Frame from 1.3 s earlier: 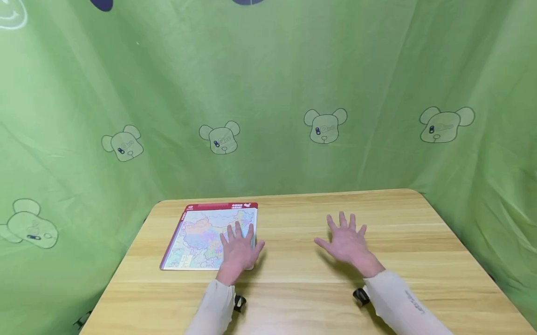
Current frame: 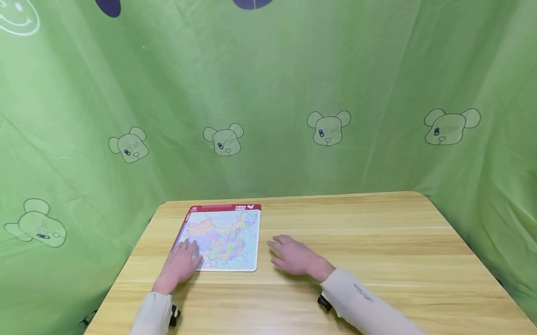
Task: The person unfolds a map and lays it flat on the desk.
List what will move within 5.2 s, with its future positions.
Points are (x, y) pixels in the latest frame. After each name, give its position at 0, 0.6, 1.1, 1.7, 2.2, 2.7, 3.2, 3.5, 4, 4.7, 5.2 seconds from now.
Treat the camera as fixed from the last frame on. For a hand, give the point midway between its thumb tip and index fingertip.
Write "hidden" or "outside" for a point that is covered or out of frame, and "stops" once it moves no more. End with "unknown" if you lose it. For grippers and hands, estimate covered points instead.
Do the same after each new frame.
colorful China map with red border: (218, 236) (218, 236) (219, 236) (219, 236) (220, 237) (220, 237) (224, 238) (226, 238) (230, 238) (236, 239) (240, 240)
left hand: (214, 246) (205, 250) (205, 251) (205, 253) (205, 253) (206, 253) (209, 255) (211, 256) unknown
right hand: (282, 248) (262, 258) (255, 262) (254, 261) unknown

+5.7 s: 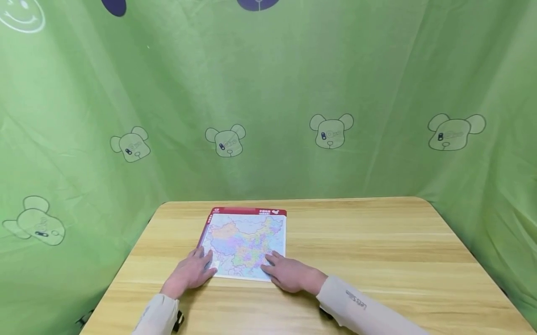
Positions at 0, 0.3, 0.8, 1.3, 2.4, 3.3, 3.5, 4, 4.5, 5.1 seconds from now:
colorful China map with red border: (243, 242) (244, 243) (250, 242) (255, 242) (264, 242) (272, 242) (274, 242) (278, 242) (282, 243) (287, 243)
left hand: (229, 259) (230, 259) (235, 260) (239, 260) unknown

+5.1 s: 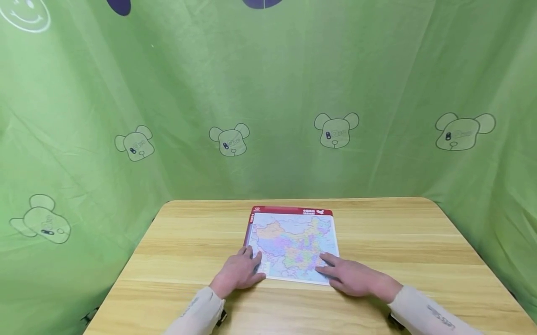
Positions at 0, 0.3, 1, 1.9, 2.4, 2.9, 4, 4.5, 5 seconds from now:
colorful China map with red border: (291, 243) (295, 243) (300, 243) (302, 243) (301, 244) (300, 245) stops
left hand: (277, 263) (281, 263) (287, 265) (288, 263) (290, 268) (293, 271) (299, 279) (303, 283) (306, 286)
right hand: (334, 272) (338, 272) (345, 271) (347, 267) (345, 268) (345, 266) (345, 256) (345, 253) (345, 252)

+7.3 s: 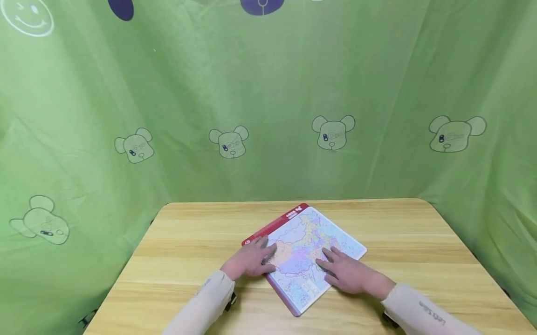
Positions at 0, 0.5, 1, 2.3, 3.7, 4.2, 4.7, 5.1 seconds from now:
left hand: (290, 255) (289, 257) (289, 260) (291, 266) (293, 271) (294, 275) (297, 277) (297, 279)
right hand: (332, 266) (333, 266) (334, 264) (334, 260) (333, 254) (332, 250) unknown

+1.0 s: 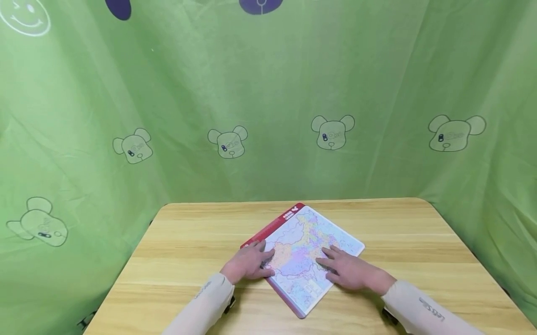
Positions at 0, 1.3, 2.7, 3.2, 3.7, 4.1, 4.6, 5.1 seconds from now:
left hand: (289, 260) (291, 266) (293, 271) (294, 276) (296, 277) (297, 280) (298, 282) (300, 283)
right hand: (333, 264) (333, 260) (332, 254) (332, 250) unknown

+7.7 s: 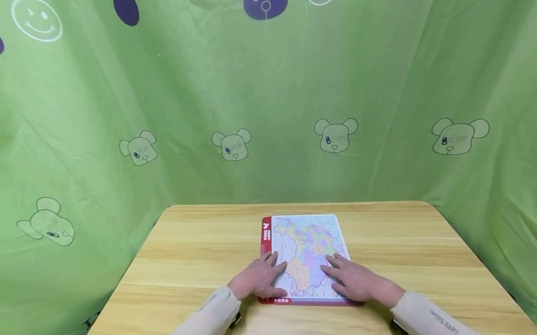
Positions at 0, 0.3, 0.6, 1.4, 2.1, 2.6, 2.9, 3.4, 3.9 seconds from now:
colorful China map with red border: (306, 257) (305, 256) (300, 256) (287, 254) (275, 252) (269, 251) (263, 251) (256, 250) (256, 251)
right hand: (338, 273) (337, 273) (332, 272) (319, 270) (307, 268) (299, 268) (293, 267) (285, 267) unknown

